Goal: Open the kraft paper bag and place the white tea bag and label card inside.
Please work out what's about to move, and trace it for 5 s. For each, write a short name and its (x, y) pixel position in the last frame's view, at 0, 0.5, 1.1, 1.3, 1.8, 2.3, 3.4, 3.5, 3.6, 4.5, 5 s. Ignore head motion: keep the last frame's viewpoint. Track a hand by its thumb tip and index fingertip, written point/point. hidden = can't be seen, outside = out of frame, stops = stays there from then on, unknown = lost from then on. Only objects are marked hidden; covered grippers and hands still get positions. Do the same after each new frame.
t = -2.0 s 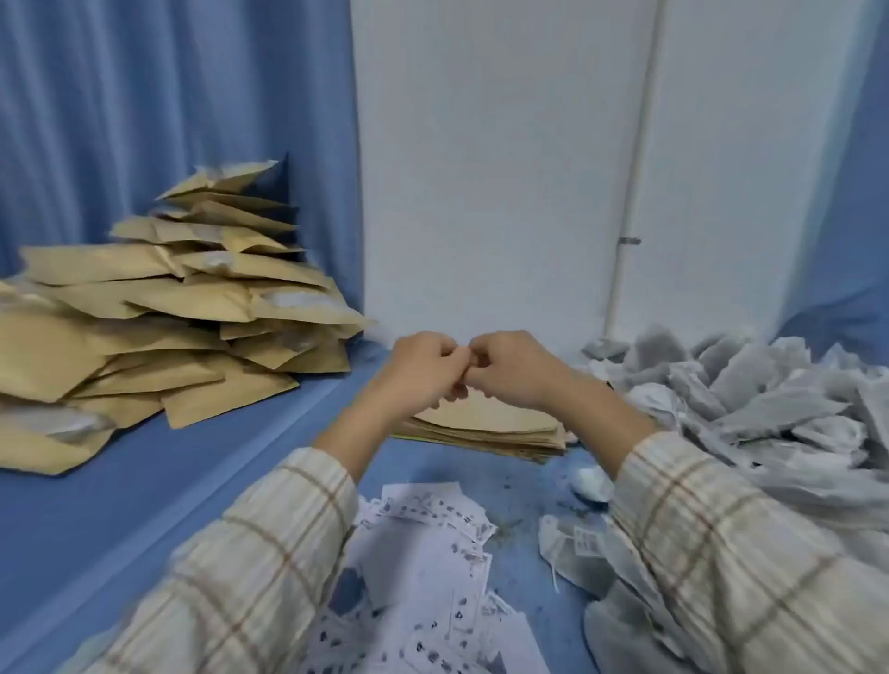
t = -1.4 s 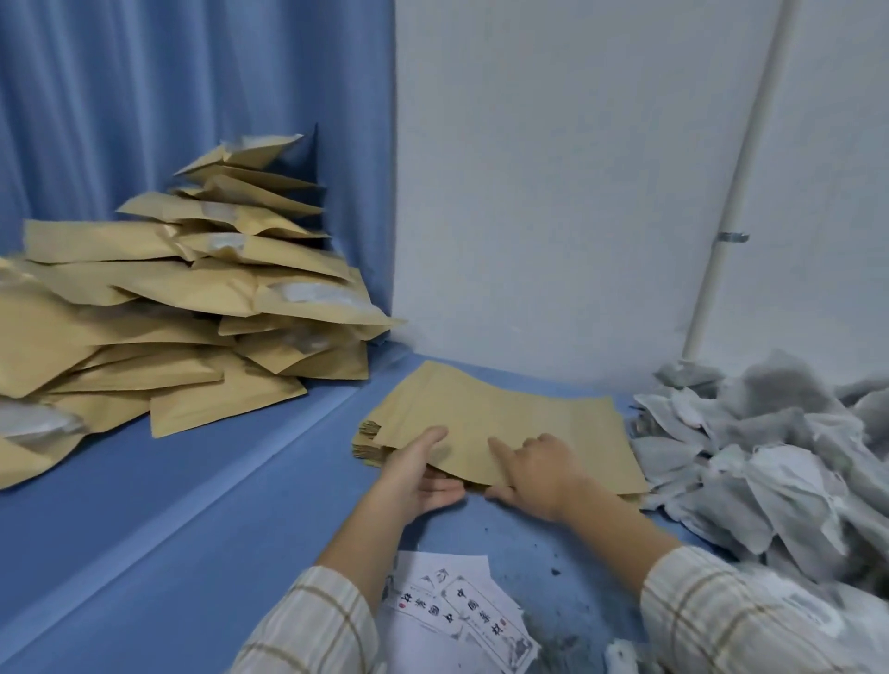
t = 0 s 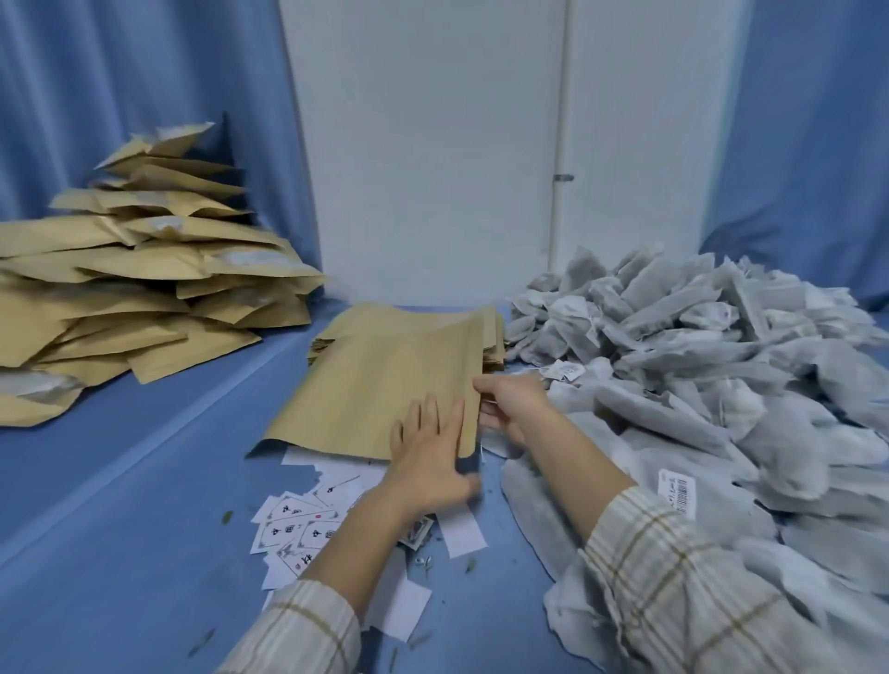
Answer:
kraft paper bag with window: (382, 392) (377, 412) (382, 416) (383, 416) (379, 421) (380, 422) (368, 431) (363, 430) (380, 411) (385, 401) (389, 394)
left hand: (468, 479)/(457, 396) (472, 370)/(460, 390) (465, 367)/(451, 411) (459, 364)/(449, 407) (428, 374)/(442, 415) (445, 389)/(449, 408) (448, 394)/(459, 418) (448, 396)/(458, 417) (451, 392)/(455, 410) unknown
right hand: (472, 390)/(470, 385) (461, 403)/(454, 397) (449, 409)/(449, 404) (452, 407)/(452, 402) (450, 405)/(450, 407) (463, 385)/(473, 391) (474, 401)/(470, 419) (476, 406)/(469, 426) (498, 411)/(493, 417) unknown

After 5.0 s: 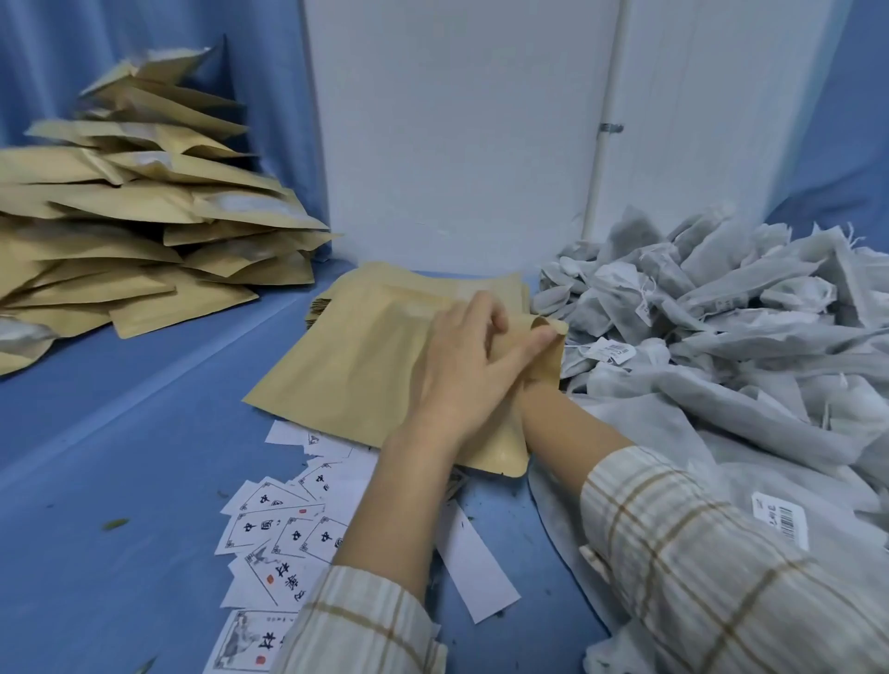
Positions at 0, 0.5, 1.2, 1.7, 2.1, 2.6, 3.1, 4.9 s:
kraft paper bag with window: (396, 368) (357, 368) (302, 475) (286, 491) (323, 468) (344, 474) (340, 469) (408, 447)
white tea bag: (563, 528) (563, 528) (616, 552) (570, 388) hidden hidden hidden hidden
white tea bag: (646, 424) (646, 424) (646, 424) (646, 424) (646, 424) (636, 483) (627, 386) hidden
left hand: (545, 323)/(512, 332) (482, 327)/(489, 297) (443, 421)/(457, 384) (411, 396)/(419, 362) (459, 406)/(477, 368) (475, 413)/(480, 369) (465, 391)/(471, 349) (538, 404)/(550, 358)

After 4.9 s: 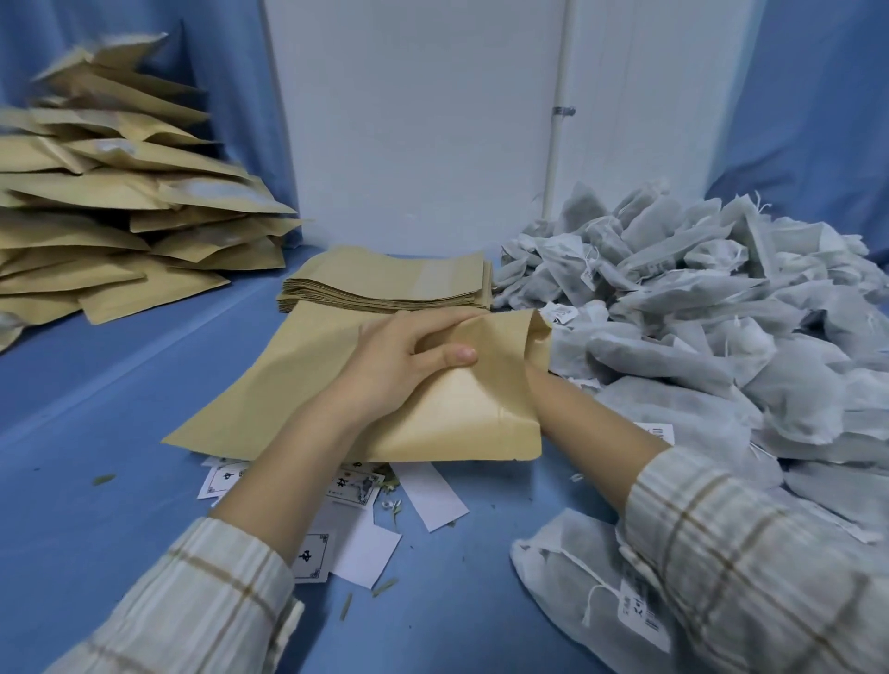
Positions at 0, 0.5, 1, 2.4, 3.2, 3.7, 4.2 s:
kraft paper bag with window: (368, 389) (336, 391) (247, 495) (333, 448) (395, 414) (372, 368) (203, 399)
left hand: (479, 346)/(490, 309) (437, 334)/(449, 304) (390, 419)/(406, 398) (443, 384)/(461, 351) (506, 361)/(525, 324) (464, 321)/(485, 270) (291, 363)/(306, 326)

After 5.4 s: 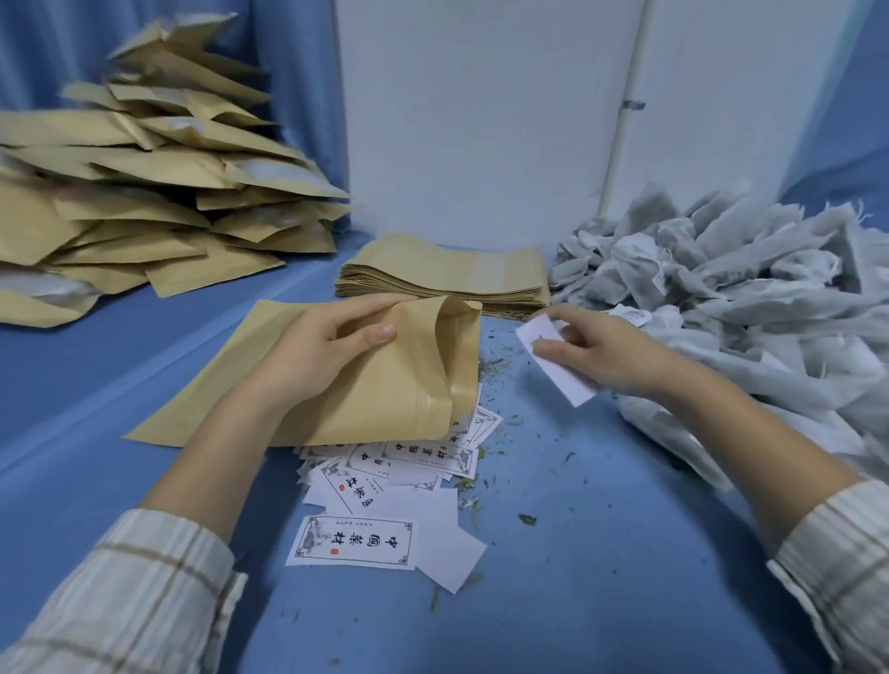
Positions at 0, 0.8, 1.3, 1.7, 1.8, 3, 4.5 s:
kraft paper bag with window: (320, 375) (438, 230) (462, 233) (489, 200) (467, 205) (528, 292) (520, 277)
left hand: (395, 325)/(420, 296) (500, 283)/(480, 156) (480, 193)/(499, 152) (500, 103)/(524, 88) (478, 76)/(503, 62) (443, 104)/(442, 134) (403, 77)/(397, 149)

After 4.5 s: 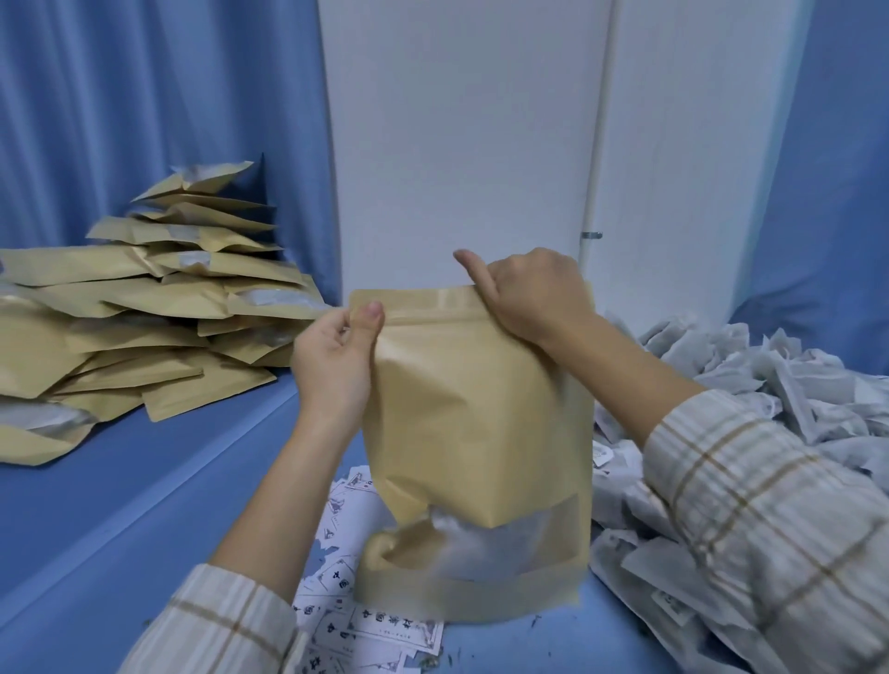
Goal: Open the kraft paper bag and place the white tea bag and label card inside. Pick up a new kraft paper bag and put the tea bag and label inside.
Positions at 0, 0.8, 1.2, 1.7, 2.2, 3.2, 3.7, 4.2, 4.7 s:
kraft paper bag with window: (475, 452) (477, 471) (480, 474) (483, 449) (494, 451) (462, 481) (444, 424) (415, 377) outside
left hand: (369, 293)/(366, 340) (377, 291)/(374, 339) (382, 290)/(372, 344) (389, 285)/(378, 333) (385, 294)/(412, 329) (381, 318)/(385, 346) (358, 338)/(368, 352) (264, 394)/(326, 398) (237, 413)/(261, 406)
right hand: (454, 255)/(496, 299) (473, 250)/(523, 301) (448, 248)/(494, 303) (393, 248)/(448, 299) (368, 247)/(408, 292) (522, 257)/(542, 311) (512, 404)/(503, 404) (456, 389)/(454, 374) (205, 345)/(208, 363)

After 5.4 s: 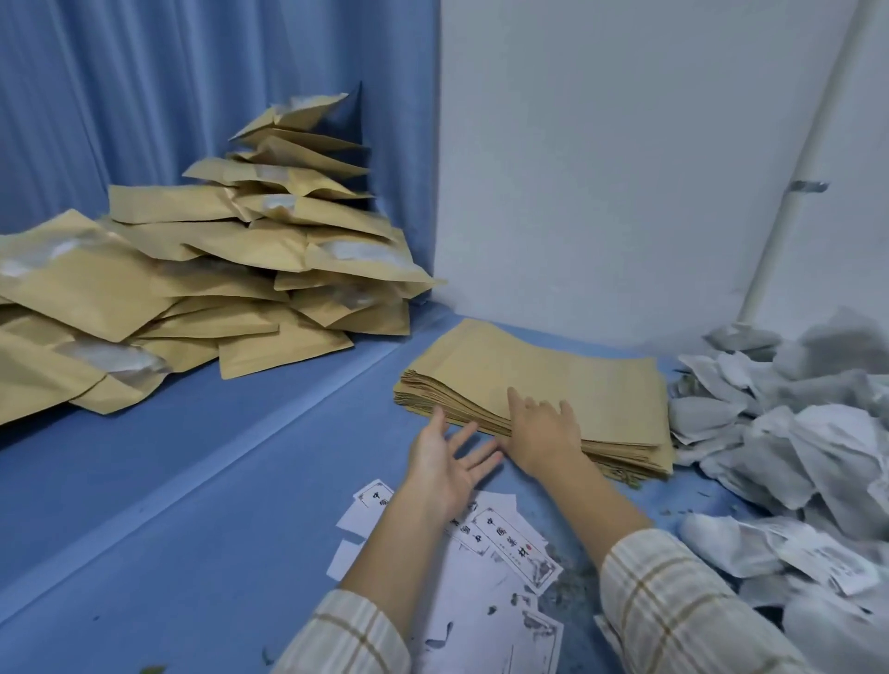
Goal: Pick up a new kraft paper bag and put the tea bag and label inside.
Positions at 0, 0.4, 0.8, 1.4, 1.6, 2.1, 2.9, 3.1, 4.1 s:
kraft paper bag with window: (542, 386) (510, 406) (434, 259) (395, 524) (386, 496) (358, 540) (304, 543) (338, 515) (476, 589)
left hand: (449, 405)/(456, 422) (471, 374)/(470, 385) (376, 415)/(410, 304) (491, 663)/(468, 464) (504, 521)/(492, 431) (471, 474)/(493, 459) (401, 448)/(430, 488) (432, 481)/(447, 538) (592, 605)/(573, 596)
right hand: (497, 428)/(514, 383) (484, 442)/(475, 418) (471, 315)/(416, 343) (551, 492)/(551, 511) (517, 477)/(525, 484) (446, 447)/(456, 448) (425, 427)/(396, 446) (453, 458)/(433, 462) (614, 571)/(597, 604)

